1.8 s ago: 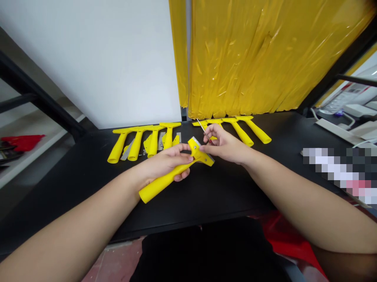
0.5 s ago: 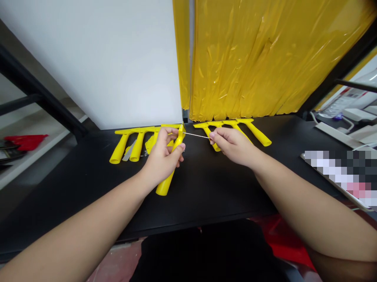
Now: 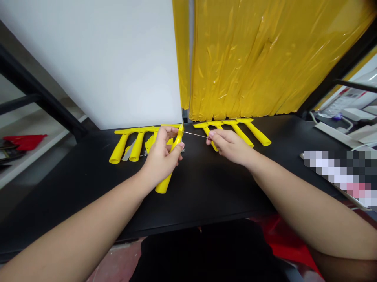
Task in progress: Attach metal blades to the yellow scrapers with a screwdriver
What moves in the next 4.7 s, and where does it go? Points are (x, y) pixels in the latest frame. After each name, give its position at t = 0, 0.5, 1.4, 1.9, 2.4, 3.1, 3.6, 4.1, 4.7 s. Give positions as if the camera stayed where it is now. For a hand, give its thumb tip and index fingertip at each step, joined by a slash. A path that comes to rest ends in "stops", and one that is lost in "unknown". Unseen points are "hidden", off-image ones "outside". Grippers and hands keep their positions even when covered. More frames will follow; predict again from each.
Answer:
yellow scraper with blade: (172, 158) (170, 154) (170, 151) (171, 144) (164, 145) (156, 146) (156, 146) (160, 147) (163, 150)
small screwdriver: (206, 137) (205, 135) (205, 134) (205, 138) (204, 138) (205, 160) (205, 160) (205, 160) (210, 128)
right hand: (207, 135)/(210, 143) (205, 138)/(210, 139) (206, 138)/(214, 140) (206, 139)/(219, 148) (204, 135)/(213, 150) unknown

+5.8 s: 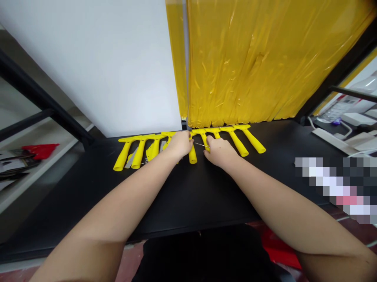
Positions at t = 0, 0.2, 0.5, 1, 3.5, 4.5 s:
small screwdriver: (203, 146) (203, 146) (203, 147) (202, 148) (211, 180) (211, 180)
yellow scraper body: (168, 142) (168, 142) (168, 142) (168, 142) (156, 142) (193, 151)
left hand: (193, 141)/(192, 140) (196, 151)/(192, 145) (196, 159)/(194, 149) (197, 157)/(194, 147) (159, 135)/(160, 133) (189, 148)/(193, 146)

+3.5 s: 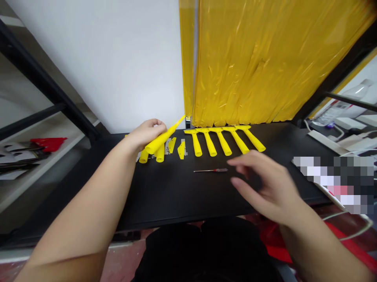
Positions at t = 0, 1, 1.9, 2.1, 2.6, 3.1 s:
yellow scraper body: (164, 137) (199, 145) (219, 135) (218, 136) stops
yellow clamp plate: (181, 150) hidden hidden hidden hidden (180, 167)
left hand: (166, 131)/(166, 129) (195, 143)/(199, 142) (188, 159)/(188, 154) (188, 163)/(188, 160) (188, 166)/(189, 167) (182, 166)/(181, 162)

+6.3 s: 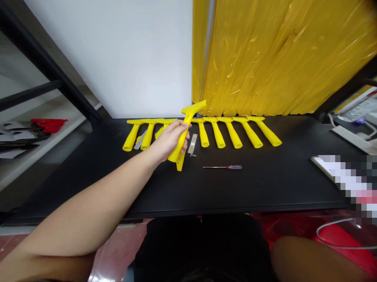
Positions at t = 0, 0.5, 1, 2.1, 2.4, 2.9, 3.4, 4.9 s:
yellow scraper body: (183, 135) (184, 134) (175, 128) (179, 132) (180, 134) (181, 140) (181, 144) (178, 144)
yellow clamp plate: (180, 161) (180, 161) (180, 161) (179, 170) (174, 176) (202, 169) (239, 134) (235, 164)
metal blade: (193, 143) (193, 143) (193, 143) (193, 143) (193, 143) (193, 143) (193, 143) (190, 153)
left hand: (188, 124)/(189, 127) (189, 125)/(190, 128) (179, 118)/(180, 121) (186, 124)/(185, 126) (188, 125)/(186, 127) (191, 128)/(189, 125) (194, 145)/(189, 134) (189, 142)/(183, 137)

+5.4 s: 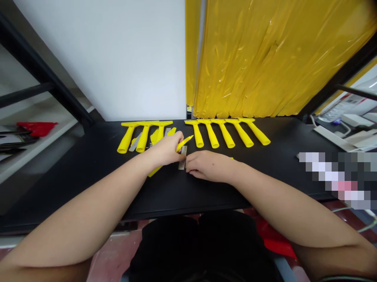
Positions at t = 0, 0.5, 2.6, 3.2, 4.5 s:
yellow scraper body: (172, 152) (177, 146) (208, 127) (190, 137) (191, 153)
left hand: (183, 157)/(180, 146) (184, 133)/(182, 132) unknown
right hand: (192, 171)/(189, 177) (192, 153)/(190, 149) (202, 137)/(205, 130) (212, 157)/(212, 157) (330, 162)/(322, 163)

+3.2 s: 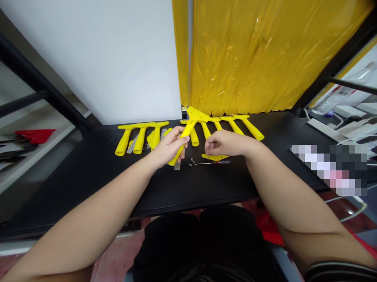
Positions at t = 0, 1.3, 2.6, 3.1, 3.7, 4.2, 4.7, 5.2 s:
small screwdriver: (213, 163) (213, 163) (213, 163) (213, 163) (213, 163) (214, 165) (246, 163) (254, 164)
yellow scraper body: (184, 137) (186, 152) (244, 194) (251, 202) (214, 216) (178, 226) (162, 223) (155, 221)
left hand: (191, 138)/(188, 136) (195, 151)/(186, 152) unknown
right hand: (207, 155)/(207, 155) (322, 153)/(315, 155) (240, 215)/(234, 203) (246, 222)/(240, 206) (221, 238)/(217, 218) (230, 173)/(219, 165) (255, 167)/(250, 165) (181, 184)/(178, 168)

